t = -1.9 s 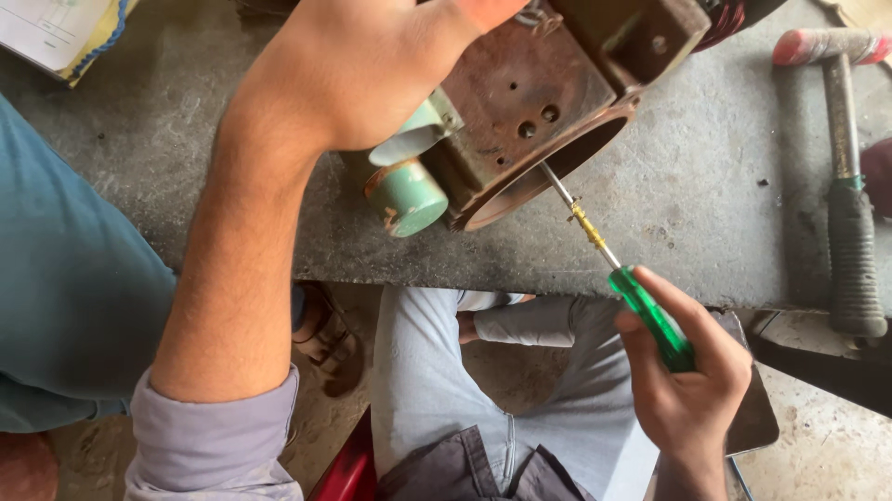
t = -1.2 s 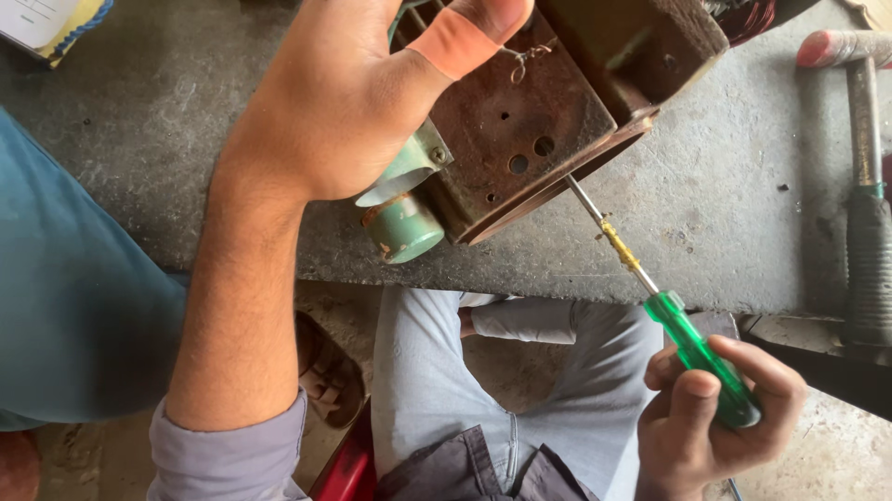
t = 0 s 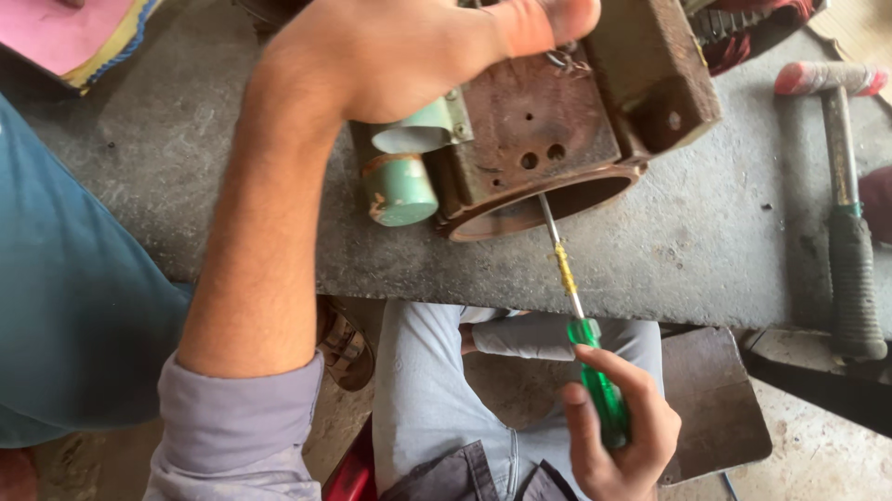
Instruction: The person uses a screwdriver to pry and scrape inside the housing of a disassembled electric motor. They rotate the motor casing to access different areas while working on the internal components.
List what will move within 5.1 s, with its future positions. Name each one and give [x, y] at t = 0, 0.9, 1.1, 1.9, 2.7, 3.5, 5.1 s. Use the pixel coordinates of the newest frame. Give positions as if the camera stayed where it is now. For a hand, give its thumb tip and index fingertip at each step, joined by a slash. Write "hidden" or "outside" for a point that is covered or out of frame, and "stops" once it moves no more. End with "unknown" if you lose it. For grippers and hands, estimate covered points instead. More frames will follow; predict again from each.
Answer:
green-handled screwdriver: [577, 308] [589, 317] [587, 323] [559, 303] [551, 297] [542, 300] [559, 295]
left hand: [574, 17]/[545, 38] [587, 24]/[533, 7] [569, 30]/[506, 28] [609, 31]/outside [477, 282]/[458, 240] [512, 248]/[509, 217] unknown
right hand: [578, 380]/[599, 350] [610, 403]/[612, 380] [606, 407]/[609, 384] [558, 376]/[565, 350] [545, 375]/[554, 348] [536, 374]/[546, 350] [560, 360]/[587, 313]

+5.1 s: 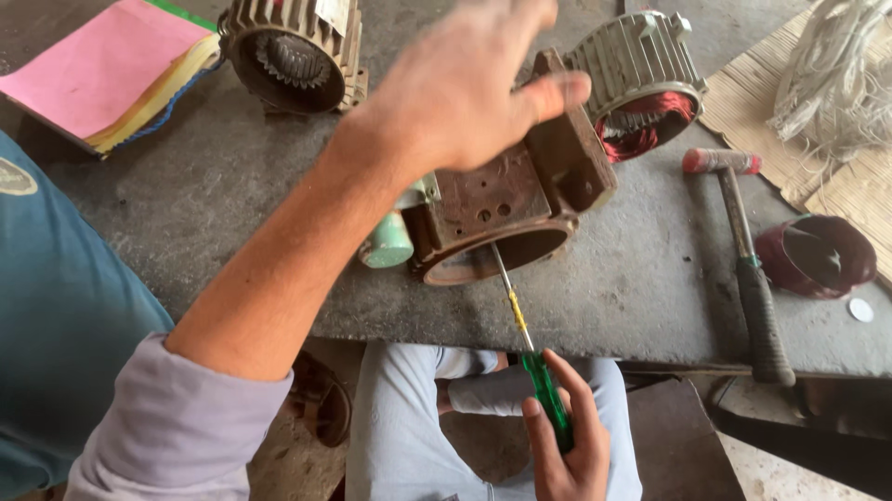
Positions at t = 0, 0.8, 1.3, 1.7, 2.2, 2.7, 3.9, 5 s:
green-handled screwdriver: [527, 338] [501, 354] [462, 363] [498, 363] [525, 355] [515, 354] [542, 372] [539, 359]
rusty motor housing with green capacitor: hidden [462, 189] [405, 173] [457, 181] [477, 184] [472, 185] [450, 182] [478, 174]
right hand: [530, 400]/[553, 355] [506, 426]/[528, 377] [477, 448]/[491, 396] [508, 440]/[526, 391] [540, 430]/[558, 384] [534, 420]/[534, 369] [568, 450]/[569, 401] [568, 434]/[569, 385]

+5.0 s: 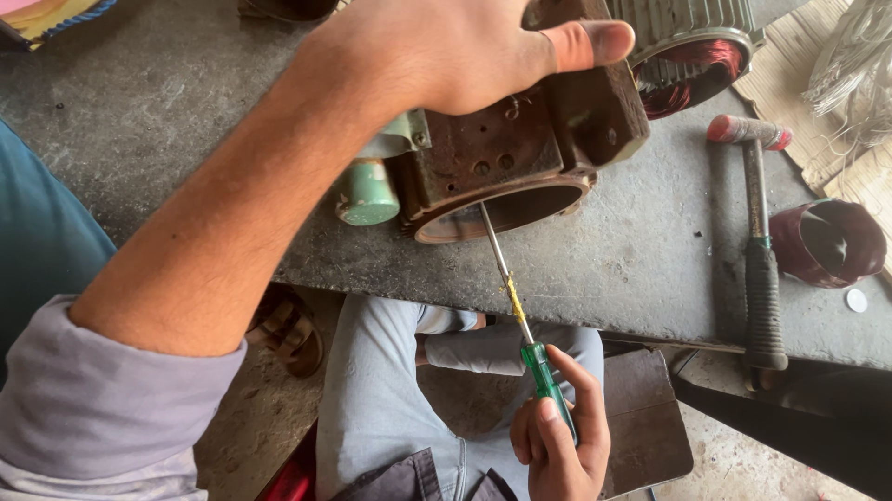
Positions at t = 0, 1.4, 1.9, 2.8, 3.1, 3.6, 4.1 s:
green-handled screwdriver: [524, 326] [501, 329] [503, 320] [502, 321] [499, 323] [504, 327] [491, 320]
rusty motor housing with green capacitor: [488, 122] [473, 128] [466, 128] [462, 129] [463, 127] [480, 134] [468, 129]
left hand: [627, 49]/[541, 41] [536, 75]/[485, 90] [501, 92]/[453, 100] [506, 92]/[456, 94] [525, 89]/[476, 90] [585, 62]/[546, 4] [574, 65]/outside
right hand: [547, 401]/[551, 353] [508, 414]/[526, 370] [511, 408]/[527, 361] [512, 411]/[526, 360] [509, 407]/[520, 358] [510, 398]/[523, 357] [512, 395]/[521, 353]

